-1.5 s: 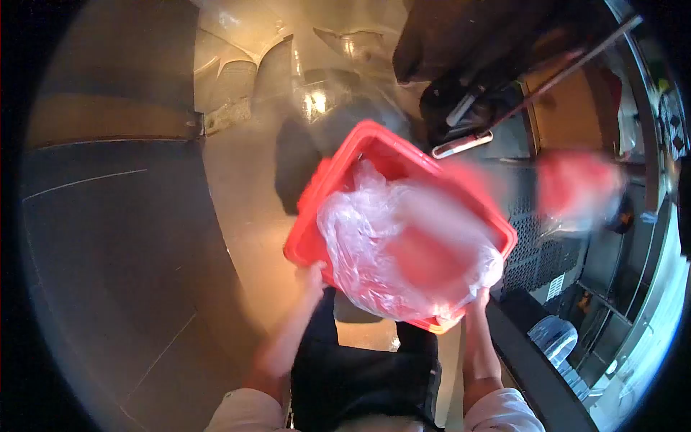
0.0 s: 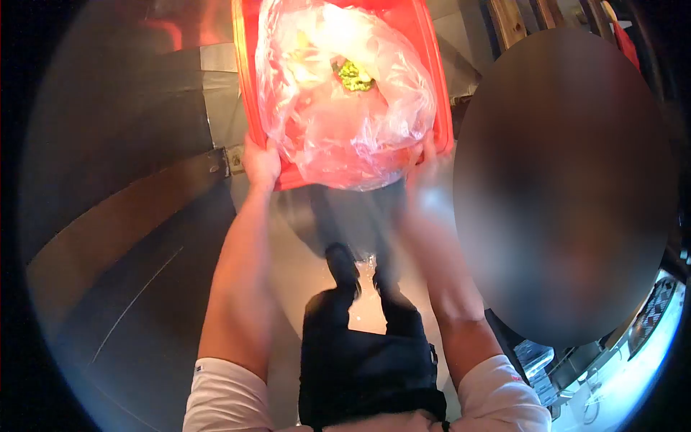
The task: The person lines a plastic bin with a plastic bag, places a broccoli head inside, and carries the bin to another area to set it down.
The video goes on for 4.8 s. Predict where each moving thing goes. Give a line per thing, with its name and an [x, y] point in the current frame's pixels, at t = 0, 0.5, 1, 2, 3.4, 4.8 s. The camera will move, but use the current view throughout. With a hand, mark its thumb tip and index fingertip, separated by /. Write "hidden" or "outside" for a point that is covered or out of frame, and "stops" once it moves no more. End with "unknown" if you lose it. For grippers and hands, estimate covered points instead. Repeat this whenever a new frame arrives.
red plastic bin: [345, 86] [322, 21] outside [281, 19] outside hidden
clear plastic bag with broccoli: [345, 95] [323, 24] outside [269, 22] outside hidden
left hand: [271, 139]/[253, 130] [261, 50]/[244, 50] [266, 41]/[249, 48] [224, 78]/[212, 75] [275, 131]/[257, 126] unknown
right hand: [430, 137]/[420, 135] [408, 15]/[422, 38] [397, 13]/[430, 40] [364, 62]/[380, 35] [549, 126]/[548, 130] [616, 17]/[612, 19]

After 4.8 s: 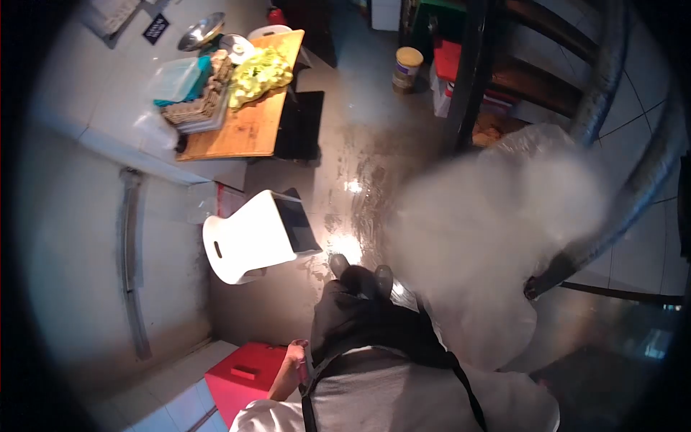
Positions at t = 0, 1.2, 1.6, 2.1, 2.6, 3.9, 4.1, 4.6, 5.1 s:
red plastic bin lid: [447, 59] [447, 59] [464, 54] [468, 46] [456, 61] [378, 210] [391, 294] [387, 383] [435, 422]
left hand: [305, 342]/[305, 338] [289, 141]/[288, 149] [295, 103]/[292, 112] [299, 85]/[295, 94] [311, 73]/[309, 81] [369, 163]/[367, 161] [377, 210]/[380, 205] [421, 310]/[399, 305] [464, 343]/[447, 341]
right hand: [468, 216]/[469, 221] [420, 76]/[418, 83] [449, 68]/[446, 75] [458, 54]/[457, 58] [448, 83]/[445, 87] [382, 237]/[377, 230] [379, 285]/[377, 278] [350, 368]/[355, 364] outside/[386, 426]

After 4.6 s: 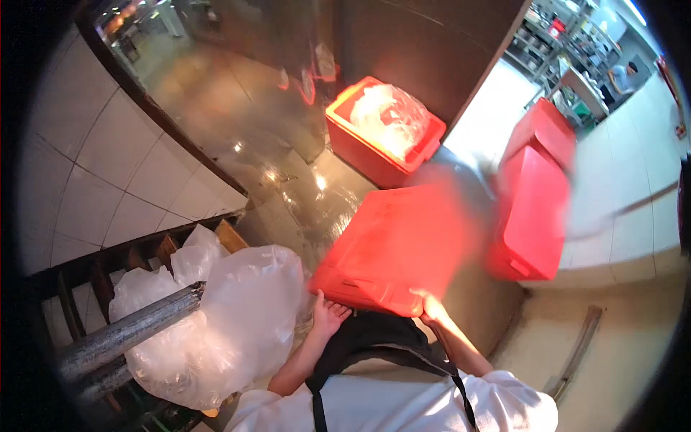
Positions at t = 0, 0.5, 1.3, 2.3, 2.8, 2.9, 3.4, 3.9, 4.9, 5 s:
red plastic bin lid: [391, 248] [380, 166] [377, 98] [385, 114] [384, 120] stops
left hand: [319, 290]/[337, 297] [304, 226]/[319, 228] [370, 130]/[369, 134] [415, 144]/[405, 154] [431, 242]/[428, 251] [436, 263]/[432, 271] [441, 312]/[446, 314] [419, 349]/[427, 349] [359, 294]/[358, 299] [372, 290]/[370, 295]
right hand: [410, 290]/[405, 283] [434, 194]/[426, 194] [427, 90]/[422, 97] [430, 133]/[432, 142] [430, 138]/[432, 140] [422, 140]/[423, 141] [380, 220]/[374, 221] [317, 291]/[323, 285] [537, 198]/[528, 214] [543, 203]/[534, 217]

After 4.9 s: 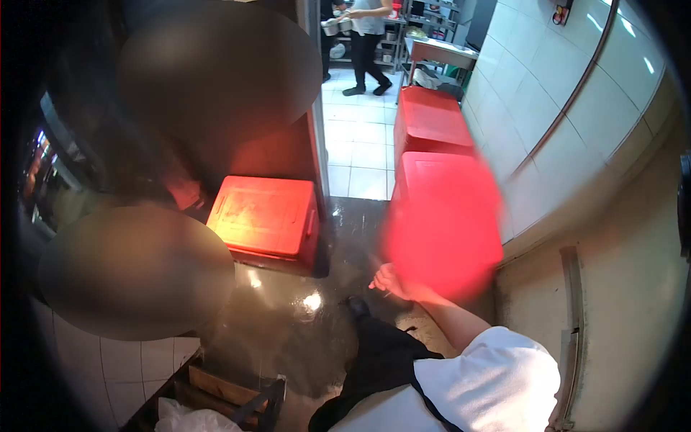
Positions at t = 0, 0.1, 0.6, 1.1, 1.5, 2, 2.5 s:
left hand: [302, 391]/[306, 393] [311, 384]/[314, 386] [326, 302]/[326, 307] [321, 278]/[321, 282] [323, 276]/[322, 281] [322, 276]/[321, 283] [335, 207]/[334, 219]
right hand: [397, 258]/[395, 278] [414, 251]/[410, 271] [458, 186]/[452, 201] [467, 190]/[458, 202] [460, 185]/[452, 197] [455, 170]/[446, 183] [395, 173]/[401, 176]

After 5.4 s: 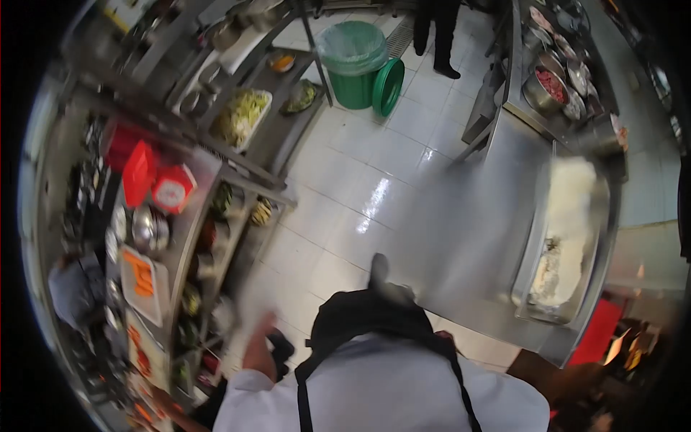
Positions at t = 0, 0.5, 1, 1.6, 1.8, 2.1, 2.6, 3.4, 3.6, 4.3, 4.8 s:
green trash can with liner: [352, 63] [352, 63] [352, 63] [351, 60] [346, 55] [313, 52] [296, 53] stops
green trash can lid: [389, 86] [389, 86] [389, 86] [389, 86] [389, 86] [357, 56] [331, 21] hidden hidden hidden hidden
left hand: [273, 309]/[274, 308] [270, 220]/[271, 228] [347, 65]/[336, 76] [354, 47]/[358, 55] [341, 44]/[345, 49] [315, 38]/[315, 43] [326, 27]/[312, 29] [298, 6]/[295, 11] outside [293, 7]/[294, 9] [225, 19]/[227, 23]
right hand: [434, 333]/[431, 336] [407, 236]/[404, 239] [409, 209]/[408, 212] [445, 94]/[443, 98] [438, 82]/[436, 86] [436, 54]/[436, 58] [391, 1]/[393, 3] outside outside outside [233, 6]/[235, 6]

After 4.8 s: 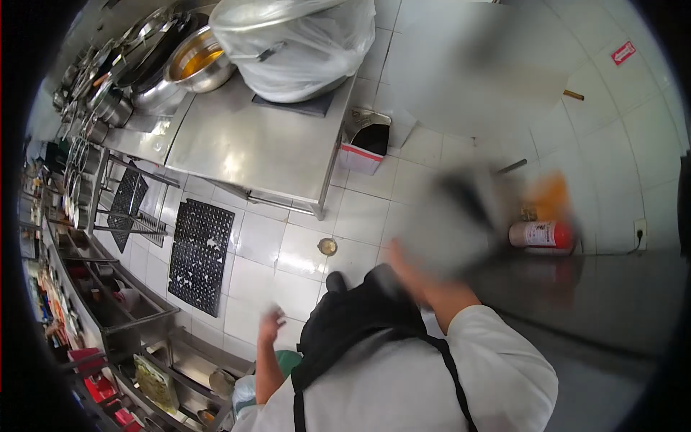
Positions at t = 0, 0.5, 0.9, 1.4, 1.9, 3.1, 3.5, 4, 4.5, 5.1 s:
left hand: [278, 312]/[279, 308] [334, 287]/[333, 287] [378, 213]/[369, 220] [437, 210]/[432, 219] [436, 217]/[432, 218] [432, 139]/[426, 139] [574, 48]/[574, 38] [459, 93]/[446, 85] [484, 202]/[484, 208] [474, 199]/[471, 206]
right hand: [391, 239]/[395, 239] [372, 134]/[376, 134] [376, 117]/[373, 112] [374, 122]/[375, 120] [410, 121]/[410, 122] [446, 97]/[447, 99] [423, 119]/[422, 118] [396, 112]/[396, 111] [357, 119]/[360, 119] [362, 120]/[360, 117]

